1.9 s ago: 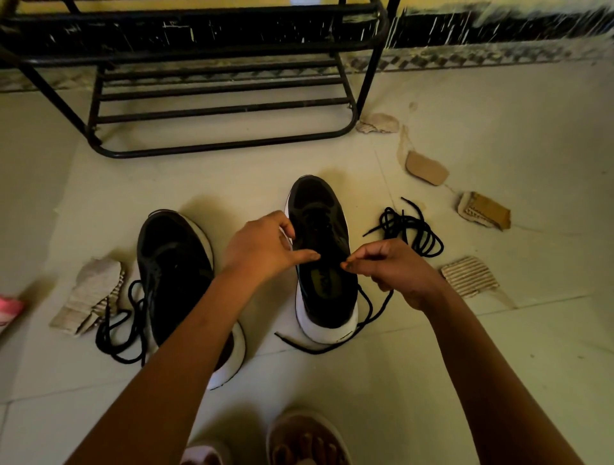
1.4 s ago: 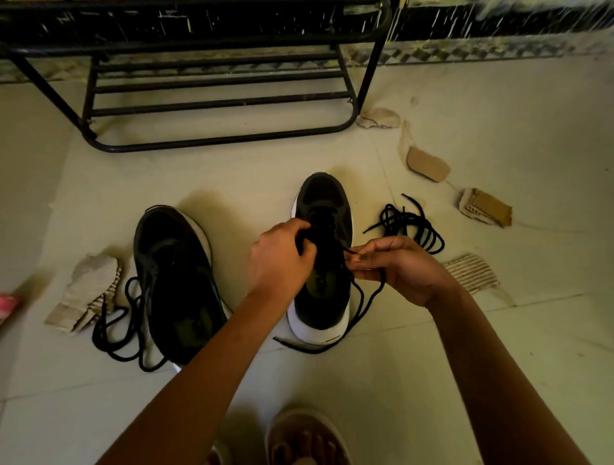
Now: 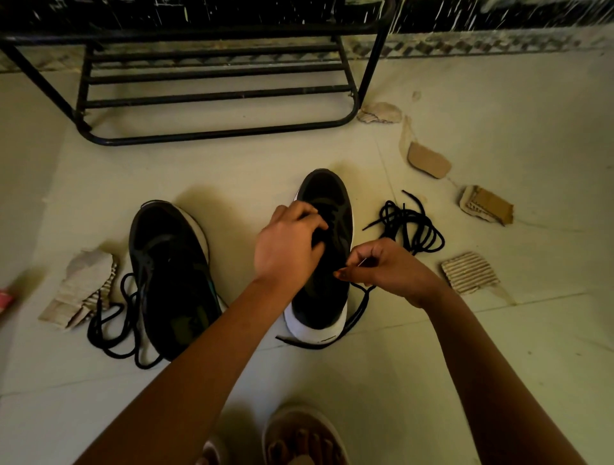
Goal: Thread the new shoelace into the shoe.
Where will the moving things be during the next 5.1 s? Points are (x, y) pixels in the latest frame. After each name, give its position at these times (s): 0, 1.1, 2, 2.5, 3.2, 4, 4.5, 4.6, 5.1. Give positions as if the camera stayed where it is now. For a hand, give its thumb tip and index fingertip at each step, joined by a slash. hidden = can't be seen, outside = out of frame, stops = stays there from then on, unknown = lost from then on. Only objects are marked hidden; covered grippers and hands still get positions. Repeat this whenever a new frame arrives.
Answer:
black sneaker with white sole: (322, 257) (320, 258) (310, 259) stops
black shoelace: (347, 268) (340, 252) (284, 205) (306, 205) (306, 216) (294, 235) (302, 232) stops
left hand: (317, 239)/(323, 224) (311, 213)/(303, 209) (265, 152)/(273, 123) (309, 182)/(288, 134) (283, 191)/(292, 173) (284, 236)/(290, 234) (295, 230)/(300, 226) stops
right hand: (335, 273)/(341, 278) (339, 278)/(347, 273) (337, 275)/(349, 277) (290, 220)/(286, 212) (323, 202)/(319, 197) (287, 242)/(292, 254) (295, 244)/(295, 242) (295, 244)/(295, 240) (317, 239)/(305, 234)

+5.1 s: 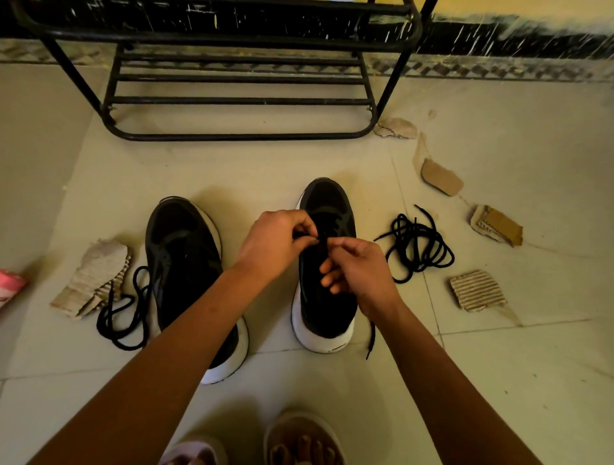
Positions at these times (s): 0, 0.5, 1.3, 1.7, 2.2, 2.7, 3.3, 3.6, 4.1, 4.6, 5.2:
black sneaker with white sole: (322, 266) (325, 263) (338, 263) (337, 262) (338, 261) (339, 263) (339, 261) (338, 262) (340, 262) (347, 263) (347, 263)
black shoelace: (321, 240) (325, 238) (344, 239) (375, 243) (342, 237) (357, 260) (362, 267) (372, 270) (373, 228) (379, 207) (375, 209)
left hand: (314, 239)/(315, 233) (317, 234)/(321, 231) (324, 264)/(306, 282) (321, 265)/(306, 284) (324, 263)/(309, 283) (328, 260)/(316, 286) (330, 264)/(315, 287) (330, 265)/(316, 287) (333, 266)/(313, 288) (356, 201)/(358, 199) (351, 223)/(341, 190)
right hand: (332, 246)/(320, 241) (330, 243)/(322, 241) (380, 240)/(373, 247) (507, 269)/(518, 260) (345, 241)/(347, 234) (362, 270)/(367, 255) (357, 280)/(373, 277) (375, 274)/(373, 281) (398, 216)/(391, 232) (403, 222)/(395, 226) (394, 236)/(389, 239)

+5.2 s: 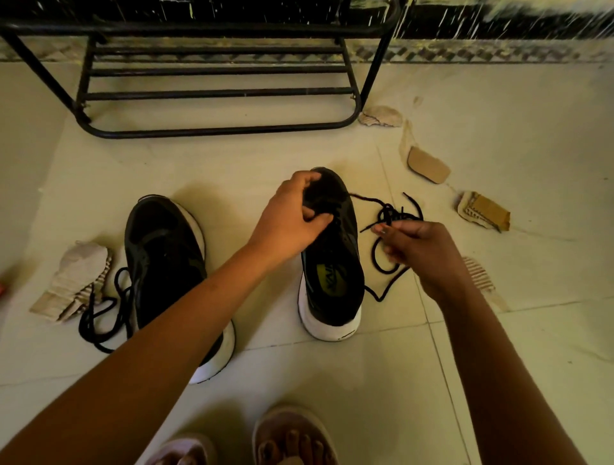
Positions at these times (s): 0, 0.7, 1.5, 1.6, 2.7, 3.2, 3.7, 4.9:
black shoelace: (357, 199) (353, 222) (343, 234) (341, 235) (305, 266) (336, 237) (335, 241) (303, 179)
left hand: (332, 215)/(322, 181) (336, 247)/(334, 237) (337, 243)/(338, 234) (335, 242)/(336, 236) (284, 302)/(284, 305) (340, 248)/(338, 227) (340, 258)/(339, 253) (279, 91)/(295, 93)
right hand: (376, 226)/(372, 230) (354, 239)/(350, 236) (348, 238)/(351, 229) (346, 238)/(346, 233) (341, 252)/(345, 229) (344, 254)/(341, 231) (346, 252)/(342, 225) (341, 260)/(342, 228)

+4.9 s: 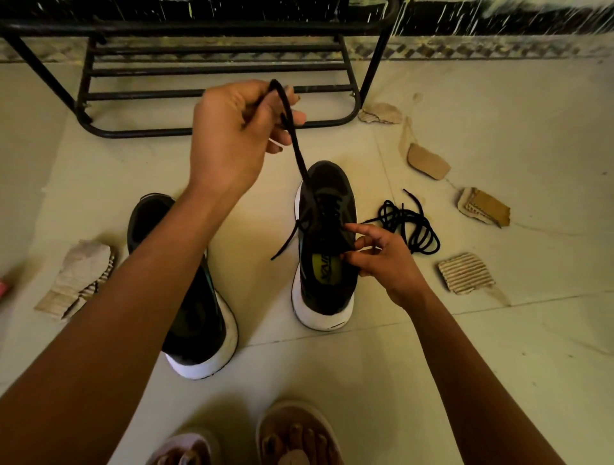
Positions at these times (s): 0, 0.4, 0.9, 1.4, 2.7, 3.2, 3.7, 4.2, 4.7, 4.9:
black shoelace: (304, 175) (306, 170) (304, 158) (308, 215) (311, 219) (315, 220) (322, 220) stops
left hand: (279, 88)/(295, 90) (288, 109)/(303, 71) (262, 49)/(267, 18) (301, 199)/(313, 199) (306, 218)/(311, 217) (310, 223)/(307, 209) (315, 224)/(316, 211) (314, 221)/(321, 209) (312, 219)/(313, 208) (318, 222)/(312, 202)
right hand: (342, 256)/(343, 224) (337, 230)/(347, 207) (307, 220)/(328, 223) (319, 233)/(341, 231) (317, 233)/(328, 225) (316, 232)/(331, 223) stops

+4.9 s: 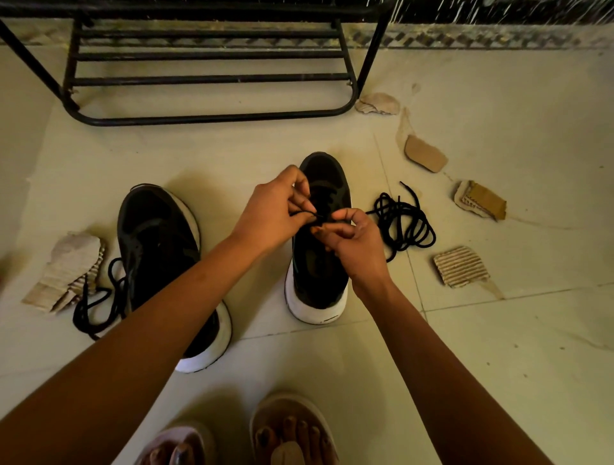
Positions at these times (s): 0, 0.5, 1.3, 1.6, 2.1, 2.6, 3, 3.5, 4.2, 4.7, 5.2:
left hand: (313, 214)/(307, 194) (306, 217)/(309, 199) (314, 220)/(305, 203) (302, 214)/(304, 196) (310, 217)/(312, 202) (320, 211)/(318, 200) (312, 217)/(308, 203) (311, 211)/(305, 192) (317, 211)/(327, 189) (314, 216)/(310, 208) (309, 226)/(299, 220)
right hand: (312, 228)/(329, 216) (313, 227)/(329, 216) (314, 228)/(330, 216) (313, 229)/(331, 215) (312, 229)/(331, 216) (314, 230)/(331, 216) (312, 230)/(338, 216) (313, 234)/(336, 225) (312, 233)/(337, 216) (325, 225)/(343, 217) (334, 233)/(353, 217)

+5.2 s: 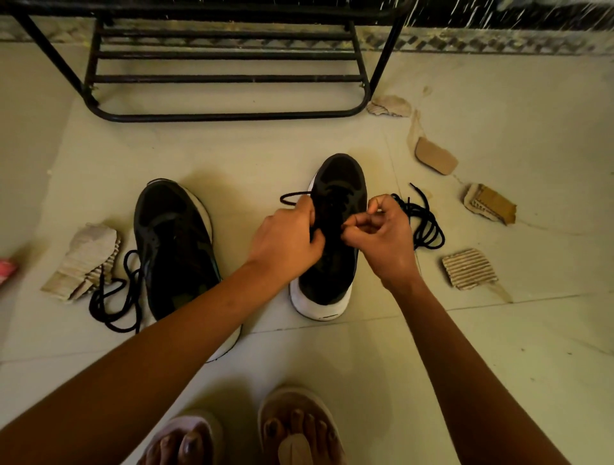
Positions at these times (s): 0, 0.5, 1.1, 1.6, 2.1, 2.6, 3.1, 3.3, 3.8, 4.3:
black sneaker with white sole: (330, 238) (333, 243) (337, 244) (327, 241) (306, 241) (301, 237) (300, 240) (298, 239) stops
black shoelace: (331, 216) (363, 227) (349, 215) (307, 210) (265, 232) (273, 239) (291, 231) (292, 227) (315, 197) (323, 182)
left hand: (320, 224)/(310, 217) (345, 229)/(341, 195) (342, 209)/(344, 214) (326, 211)/(319, 219) (249, 195)/(252, 207) (272, 226)/(266, 208) (289, 238)/(274, 239) (285, 221)/(275, 232) (289, 182)/(282, 205) (313, 147)/(309, 165)
right hand: (345, 232)/(365, 216) (432, 231)/(453, 206) (346, 250)/(364, 221) (344, 243)/(347, 213) (322, 244)/(330, 214) (305, 253)/(312, 233) (301, 255)/(301, 247) (299, 240)/(299, 233) (342, 190)/(329, 188) (356, 168)/(345, 169)

